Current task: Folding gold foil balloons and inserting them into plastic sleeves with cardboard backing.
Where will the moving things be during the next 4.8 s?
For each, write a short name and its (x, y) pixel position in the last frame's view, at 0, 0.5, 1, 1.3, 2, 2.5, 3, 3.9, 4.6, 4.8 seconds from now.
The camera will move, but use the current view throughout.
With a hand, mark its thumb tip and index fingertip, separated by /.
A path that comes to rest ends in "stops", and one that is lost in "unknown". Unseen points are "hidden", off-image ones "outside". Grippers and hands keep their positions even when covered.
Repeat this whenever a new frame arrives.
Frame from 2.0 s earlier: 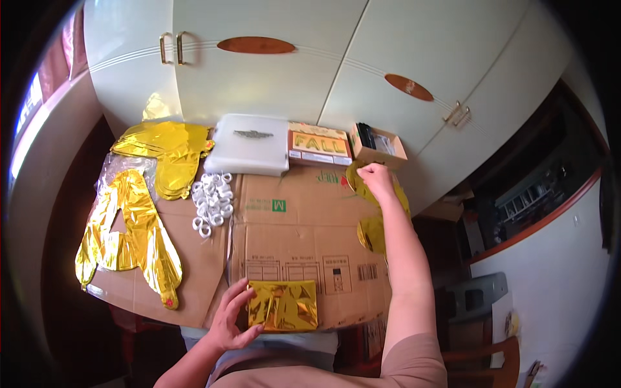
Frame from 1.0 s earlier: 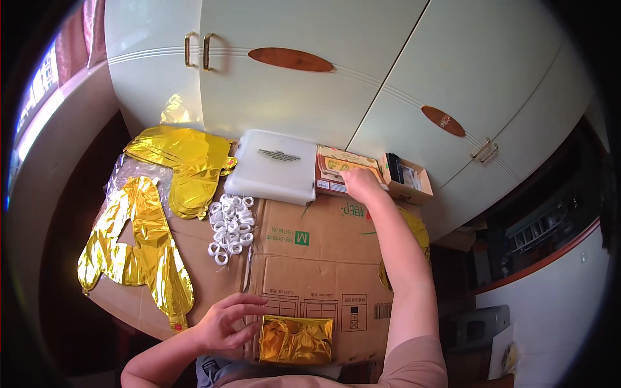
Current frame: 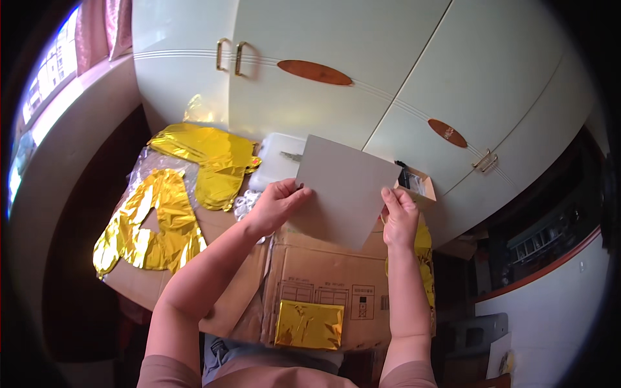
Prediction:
cardboard backing card: (343, 191) (262, 315) (347, 289) (375, 250) (370, 250) (369, 250) (367, 249) (383, 259) (337, 270) (342, 263)
left hand: (308, 190)/(315, 192) (218, 301)/(218, 308) (284, 243)/(276, 255) (333, 169)/(344, 162) (340, 163)/(344, 165) (342, 160)/(341, 160) (343, 165)/(341, 161) (170, 316)/(170, 314) (255, 306)/(258, 302) (283, 190)/(284, 181)
right hand: (386, 189)/(384, 193) (299, 310)/(291, 317) (362, 307)/(360, 294) (381, 269)/(380, 262) (373, 273)/(370, 270) (374, 272)/(371, 271) (373, 271)/(370, 266) (405, 279)/(397, 267) (354, 295)/(348, 291) (360, 284)/(356, 277)

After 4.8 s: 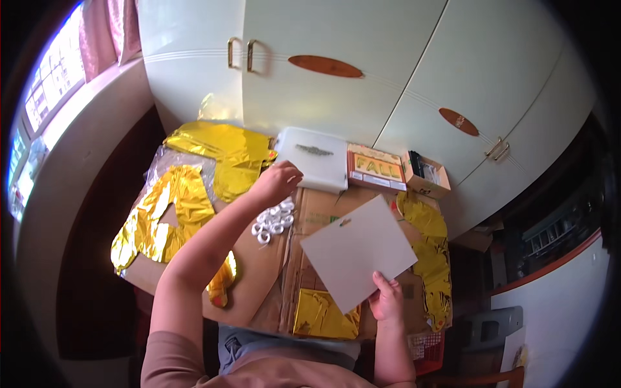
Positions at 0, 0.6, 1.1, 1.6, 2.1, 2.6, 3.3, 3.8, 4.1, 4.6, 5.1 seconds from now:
cardboard backing card: (359, 252) (372, 254) (382, 262) (363, 304) (362, 294) (363, 288) (364, 280) (360, 279) (355, 273) (352, 265) (353, 259)
clear plastic sleeve: hidden (313, 161) (360, 167) (355, 245) (347, 237) (352, 231) (350, 228) (354, 223) (343, 217) stops
left hand: (300, 181)/(300, 174) (305, 168)/(302, 161) (330, 149)/(324, 147) (342, 254)/(342, 248) (328, 267)/(345, 254) (322, 256)/(325, 253) (320, 249)/(325, 246) (319, 252)/(326, 246) (317, 252)/(321, 249) (317, 247)/(323, 242) (333, 253)/(333, 244)
right hand: (377, 273)/(373, 266) (392, 274)/(389, 265) (404, 282)/(398, 272) (384, 317)/(378, 308) (377, 307)/(372, 305) (372, 311)/(364, 311) (366, 302)/(361, 297) (361, 299)/(356, 291) (357, 288)/(349, 281) (360, 285)/(344, 291) (277, 238)/(278, 235)

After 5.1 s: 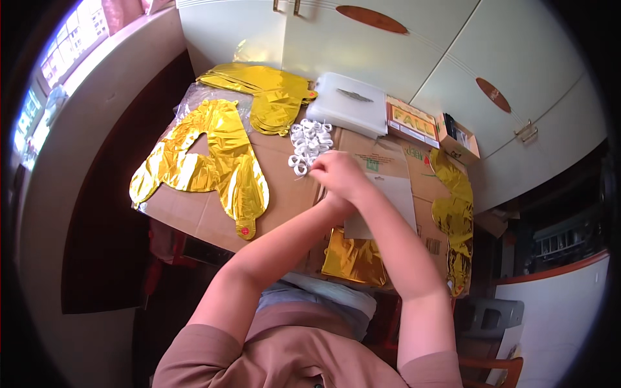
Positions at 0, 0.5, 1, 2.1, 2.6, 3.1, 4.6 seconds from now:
folded gold foil balloon: (353, 259) (353, 259) (353, 259) (337, 283) (347, 268) (381, 214) (373, 220)
cardboard backing card: (386, 205) (375, 217) (377, 208) stops
small white ribbon coil: (302, 169) (364, 174) (375, 210) (375, 210) (375, 210) hidden hidden
left hand: (366, 196)/(367, 187) (355, 195)/(356, 189) (354, 187)/(356, 181) (314, 282)/(322, 282) (325, 264)/(331, 270) (367, 209)/(368, 214) (364, 206)/(367, 191)
right hand: (314, 170)/(315, 168) (368, 178)/(372, 177) (392, 229)/(400, 219) (361, 288)/(366, 273) (376, 271)/(379, 256) (407, 213)/(408, 202) (387, 213)/(384, 196)

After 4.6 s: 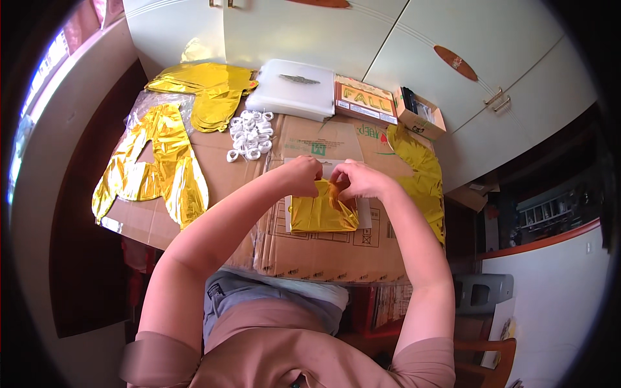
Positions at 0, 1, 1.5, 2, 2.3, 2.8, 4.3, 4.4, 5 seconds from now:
left hand: (313, 193)/(316, 178) (315, 186)/(308, 178) (323, 199)/(326, 174) (321, 211)/(323, 184) (321, 215)/(322, 187) (320, 218)/(322, 187) (327, 229)/(327, 187) (327, 228)/(327, 187) unknown
right hand: (340, 199)/(336, 181) (343, 185)/(345, 183) (340, 184)/(340, 174) (334, 194)/(338, 177) (335, 199)/(339, 182) (337, 219)/(344, 185) (355, 176)/(357, 176) (354, 175)/(360, 177) (348, 176)/(353, 180)

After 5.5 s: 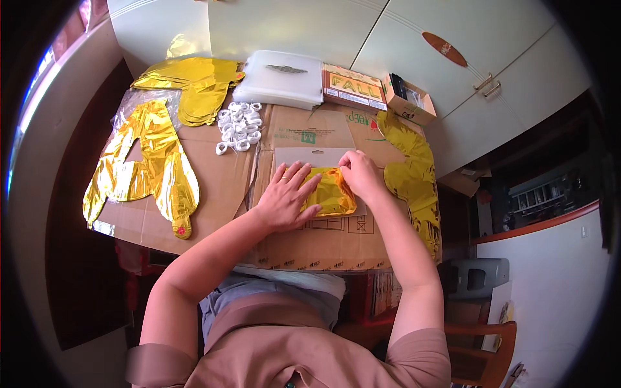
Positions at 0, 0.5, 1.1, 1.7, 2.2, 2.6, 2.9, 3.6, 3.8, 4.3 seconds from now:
folded gold foil balloon: (325, 192) (320, 193) (316, 195) (315, 195) (313, 196) (314, 194) (315, 192) (313, 192) (312, 193) (312, 185)
left hand: (317, 209)/(317, 173) (316, 207)/(315, 173) (313, 222)/(313, 177) unknown
right hand: (343, 166)/(344, 164) (328, 177)/(336, 159) (318, 212)/(334, 169) (321, 218)/(331, 170) (316, 199)/(321, 182) (304, 199)/(318, 183) (299, 199)/(316, 179) (313, 218)/(319, 177) (323, 217)/(318, 179) (320, 208)/(317, 175)

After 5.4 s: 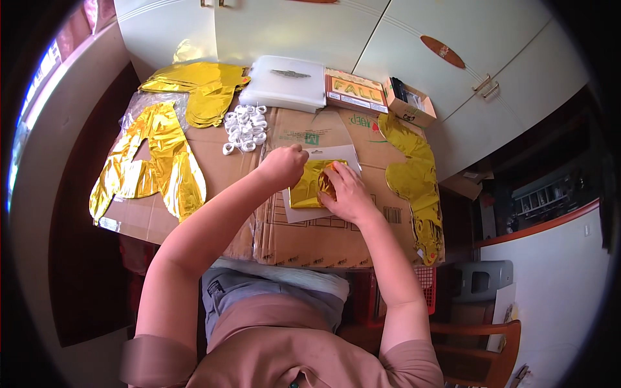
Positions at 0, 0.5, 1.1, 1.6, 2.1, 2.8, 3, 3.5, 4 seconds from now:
folded gold foil balloon: (316, 184) (320, 183) (318, 182) (312, 182) (312, 183) (310, 185) (310, 185) (310, 186) (309, 244)
cardboard backing card: (321, 182) (321, 183) (319, 184) (313, 183) (312, 183) (310, 185) (312, 185) (312, 186) (313, 243)
clear plastic sleeve: (311, 130) (310, 131) (309, 132) (307, 132) (307, 131) (308, 133) (308, 133) (310, 132) (308, 184)
left hand: (300, 169)/(296, 164) (297, 177)/(296, 169) (270, 178)/(267, 161) (272, 186)/(271, 167) (271, 183)/(269, 164) (268, 181)/(266, 164) (266, 181)/(265, 164) (267, 183)/(265, 165) (284, 285)/(289, 277)
right hand: (322, 193)/(329, 171) (346, 183)/(353, 167) (361, 191)/(371, 186) (353, 197)/(361, 193) (352, 192)/(355, 191) (349, 197)/(349, 198) (359, 187)/(360, 188) (351, 166)/(351, 170) (356, 219)/(358, 220)

